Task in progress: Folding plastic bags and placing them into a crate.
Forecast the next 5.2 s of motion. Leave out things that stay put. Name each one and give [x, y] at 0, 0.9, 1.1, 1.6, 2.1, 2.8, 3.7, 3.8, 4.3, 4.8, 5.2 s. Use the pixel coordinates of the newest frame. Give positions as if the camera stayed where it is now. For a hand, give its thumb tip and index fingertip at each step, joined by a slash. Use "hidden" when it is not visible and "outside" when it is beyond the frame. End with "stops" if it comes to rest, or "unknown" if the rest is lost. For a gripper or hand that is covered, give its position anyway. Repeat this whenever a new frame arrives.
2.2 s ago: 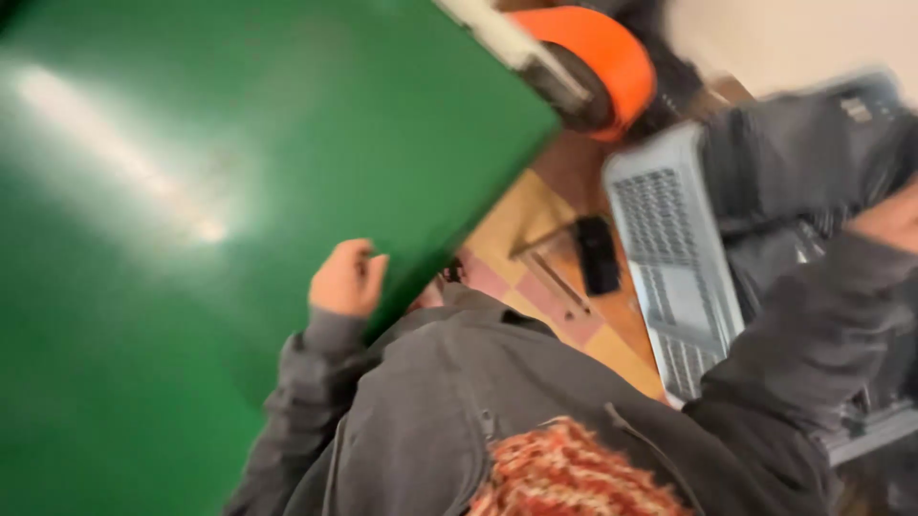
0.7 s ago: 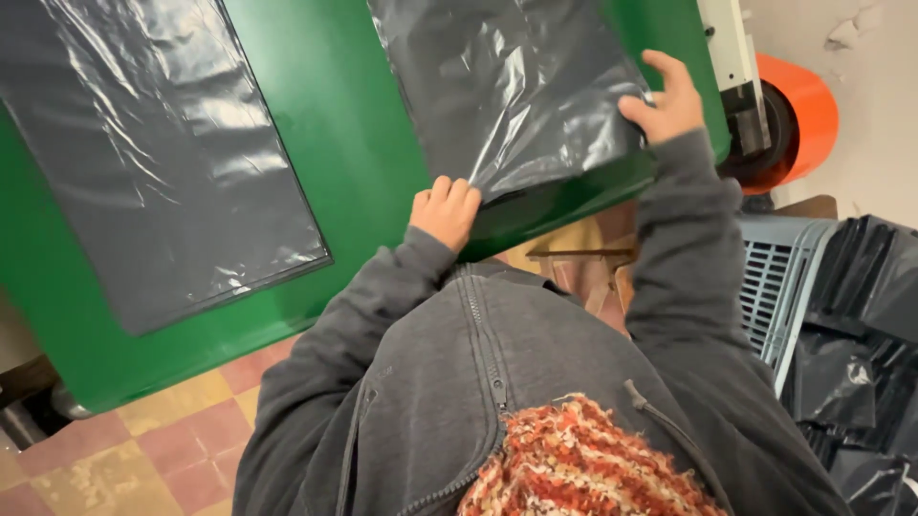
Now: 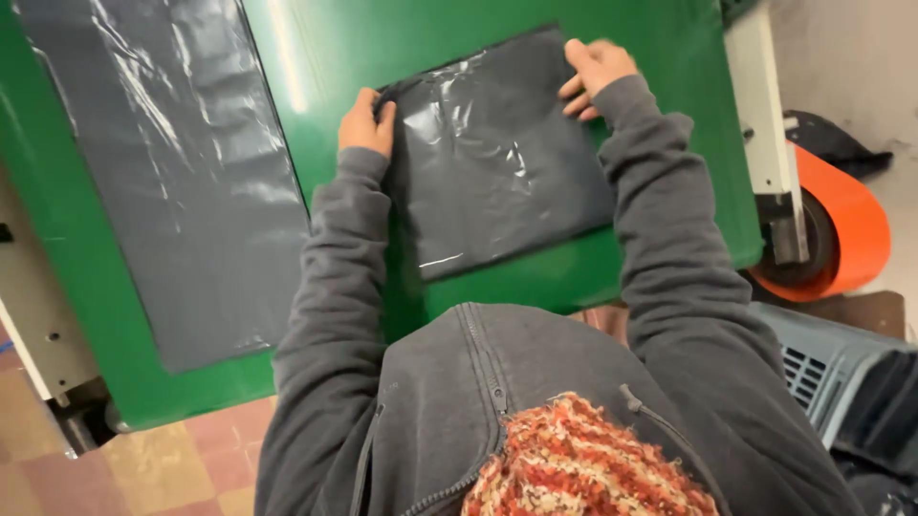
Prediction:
dark gray plastic bag: [498, 155] [515, 162] [524, 169] [531, 161] [529, 181] [511, 140] [504, 176] stops
dark gray plastic bag: [172, 165] [172, 165] [172, 165] [172, 165] [172, 165] [172, 165] [135, 170] [164, 178] [270, 90] [243, 61] [221, 96]
left hand: [392, 104]/[379, 104] [372, 146]/[437, 140] [411, 158]/[432, 146] [514, 200]/[492, 143] [496, 251]/[491, 244] [461, 142]/[439, 135] [254, 275]/[239, 257] [221, 315]/[216, 298] [177, 28]/[162, 23] [221, 29]/[202, 14] [128, 86]/[207, 75]
right hand: [570, 40]/[564, 51] [591, 161]/[584, 152] [595, 194]/[586, 181] [522, 174]/[544, 112] [508, 256]/[500, 224] [572, 149]/[574, 137] [298, 249]/[283, 241] [335, 269]/[329, 263] [370, 15]/[376, 4] outside [349, 120]/[330, 113]

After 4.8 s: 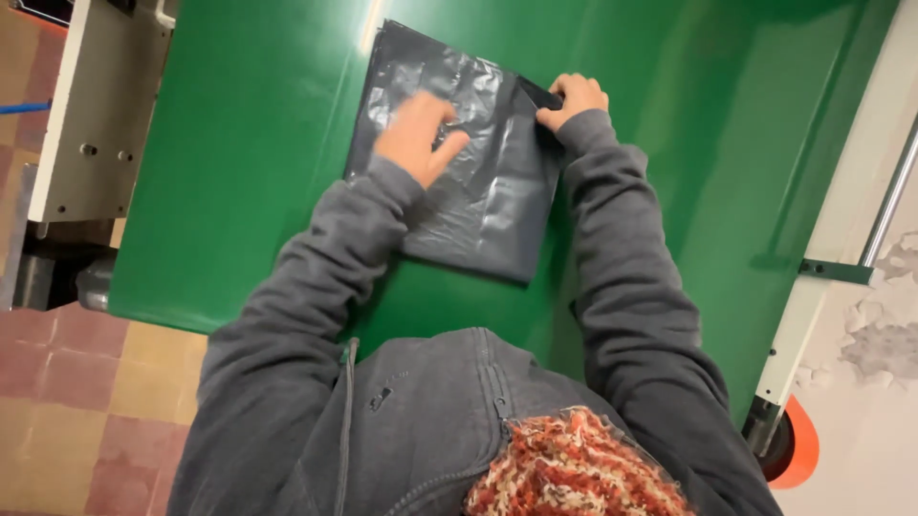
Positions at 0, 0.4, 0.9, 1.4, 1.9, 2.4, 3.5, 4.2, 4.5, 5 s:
dark gray plastic bag: [615, 322] [615, 322] [615, 322] [615, 322] [615, 322] [565, 266] [751, 475] hidden hidden hidden
dark gray plastic bag: [462, 158] [451, 192] [445, 261] [443, 267] [559, 284] [588, 274] [784, 487] outside stops
dark gray plastic bag: hidden hidden hidden hidden hidden hidden hidden [599, 153] [599, 153] [586, 275]
left hand: [448, 119]/[436, 99] [331, 123]/[390, 130] [382, 295]/[381, 289] [413, 249]/[394, 236] [507, 285]/[503, 280] [544, 242]/[527, 222] [581, 344]/[591, 328] [565, 378]/[556, 369] [551, 387]/[556, 356] [545, 397]/[556, 350]
right hand: [541, 113]/[559, 93] [522, 237]/[516, 230] [450, 314]/[443, 281] [461, 291]/[457, 277] [557, 283]/[572, 270] [579, 283]/[623, 268] [772, 513]/outside [673, 278]/[687, 275] [666, 269]/[697, 266] [640, 338]/[674, 342]

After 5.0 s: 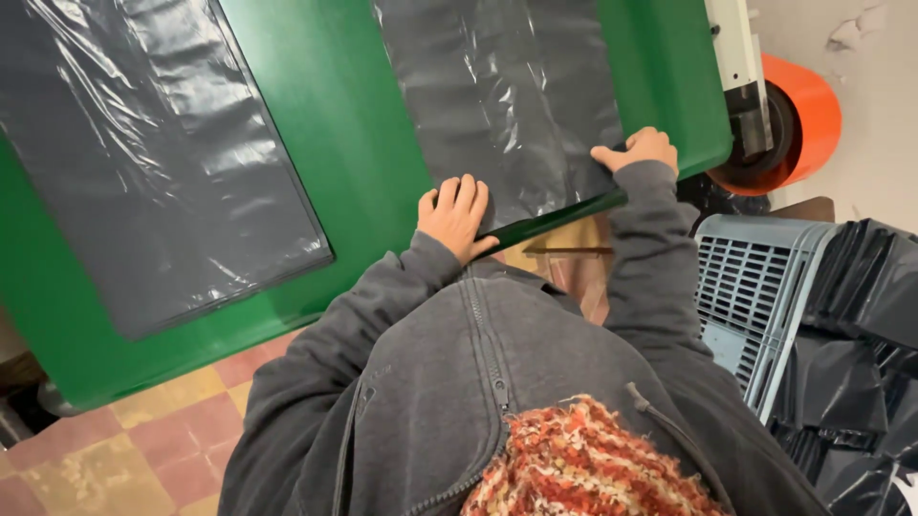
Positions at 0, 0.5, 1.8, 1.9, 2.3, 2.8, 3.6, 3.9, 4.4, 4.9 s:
dark gray plastic bag: [505, 100] [510, 99] [494, 49] [489, 39] [498, 68] [504, 100] [520, 53] [530, 27] [499, 39] [499, 39]
dark gray plastic bag: [158, 143] [158, 143] [158, 143] [158, 143] [158, 143] [158, 143] [158, 143] [158, 143] [249, 42] [334, 49]
left hand: [495, 241]/[481, 182] [500, 241]/[483, 183] outside [477, 15]/outside [355, 27]/[432, 32] [444, 169]/[443, 131] [480, 34]/[457, 34] [384, 74]/[339, 20] [276, 160]/[252, 127] [157, 155]/[151, 138]
right hand: [595, 152]/[634, 143] [601, 138]/[626, 130] outside outside [587, 49]/[582, 39] [573, 140]/[560, 116] [548, 95]/[554, 99] [535, 71]/[546, 54] [278, 129]/[256, 82] [401, 129]/[403, 122]

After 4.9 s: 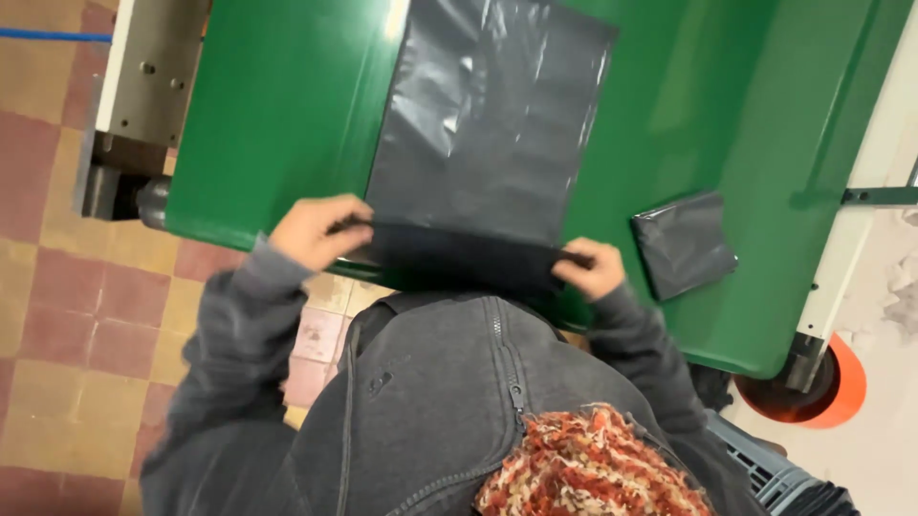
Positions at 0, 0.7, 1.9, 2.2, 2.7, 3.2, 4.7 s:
dark gray plastic bag: [684, 245] [684, 245] [684, 245] [684, 245] [684, 245] [599, 206] [828, 459]
dark gray plastic bag: [480, 151] [498, 97] [483, 169] [478, 170] [505, 197] [592, 199] [832, 456]
left hand: [368, 230]/[368, 214] [445, 30]/[425, 6] [437, 218]/[434, 212] [442, 131]/[431, 164] [478, 179]/[469, 156] [559, 176]/[543, 170] [646, 285]/[650, 264]
right hand: [559, 262]/[562, 257] [565, 67]/[586, 35] [460, 232]/[449, 205] [493, 211]/[492, 193] [507, 226]/[510, 221] [614, 202]/[651, 190] [848, 491]/[861, 512]

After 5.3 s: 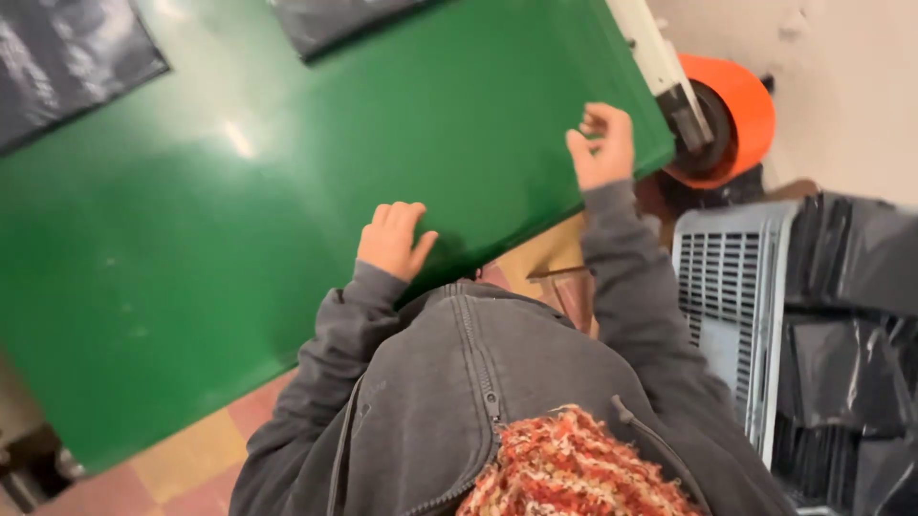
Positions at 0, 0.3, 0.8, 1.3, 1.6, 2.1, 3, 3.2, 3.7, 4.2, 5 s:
dark gray plastic bag: [344, 20] [344, 20] [418, 129] [397, 167] [378, 145] [409, 111] [432, 100] [439, 85] [432, 97] [387, 169] [387, 169]
dark gray plastic bag: [69, 60] [69, 60] [69, 60] [69, 60] [69, 60] [69, 60] [69, 60] [69, 60] [69, 60] [69, 60] [61, 226]
left hand: [432, 234]/[420, 210] [428, 255]/[406, 212] [429, 270]/[400, 214] [384, 284]/[381, 266] [299, 172]/[300, 161] [305, 61]/[285, 58] [371, 144]/[331, 111] [397, 174]/[390, 151] [391, 93]/[393, 112] [352, 136]/[319, 115] [190, 289]/[173, 281]
right hand: [578, 134]/[597, 108] [530, 96]/[566, 67] [531, 148]/[568, 126] [593, 157]/[582, 148] [590, 123]/[548, 87] [451, 3]/outside [538, 116]/[527, 107] [533, 120]/[519, 102] [479, 158]/[469, 145] [501, 139]/[507, 126] [215, 281]/[194, 266]

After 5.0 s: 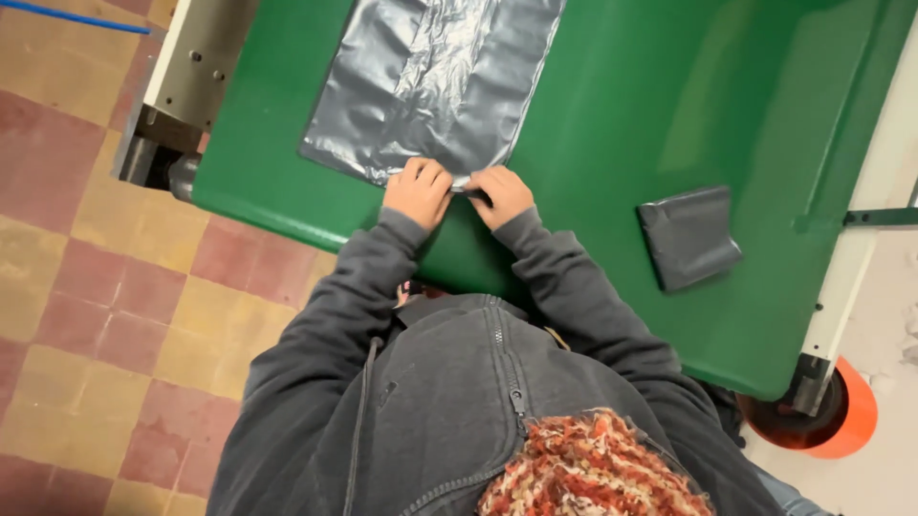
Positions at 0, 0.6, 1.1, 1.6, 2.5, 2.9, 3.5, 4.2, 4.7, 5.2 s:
dark gray plastic bag: [688, 238] [688, 238] [688, 238] [688, 238] [688, 238] [688, 238] [596, 174] [804, 367] outside hidden
dark gray plastic bag: [435, 83] [519, 114] [512, 99] [506, 129] [509, 199] [530, 195] [566, 173] [707, 331] outside outside
left hand: [443, 196]/[442, 181] [463, 27]/[456, 12] [488, 24]/outside [384, 71]/[426, 72] [476, 158]/[461, 180] [521, 170]/[511, 155] [560, 149]/[541, 133] [797, 345]/[842, 335] [693, 307]/[699, 297] [610, 275]/[584, 287]
right hand: [471, 203]/[472, 180] [641, 90]/[648, 84] [589, 50]/[616, 22] [582, 168]/[576, 157] [527, 234]/[521, 231] [540, 219]/[541, 218] [600, 175]/[640, 162] [764, 391]/[777, 377] outside unknown

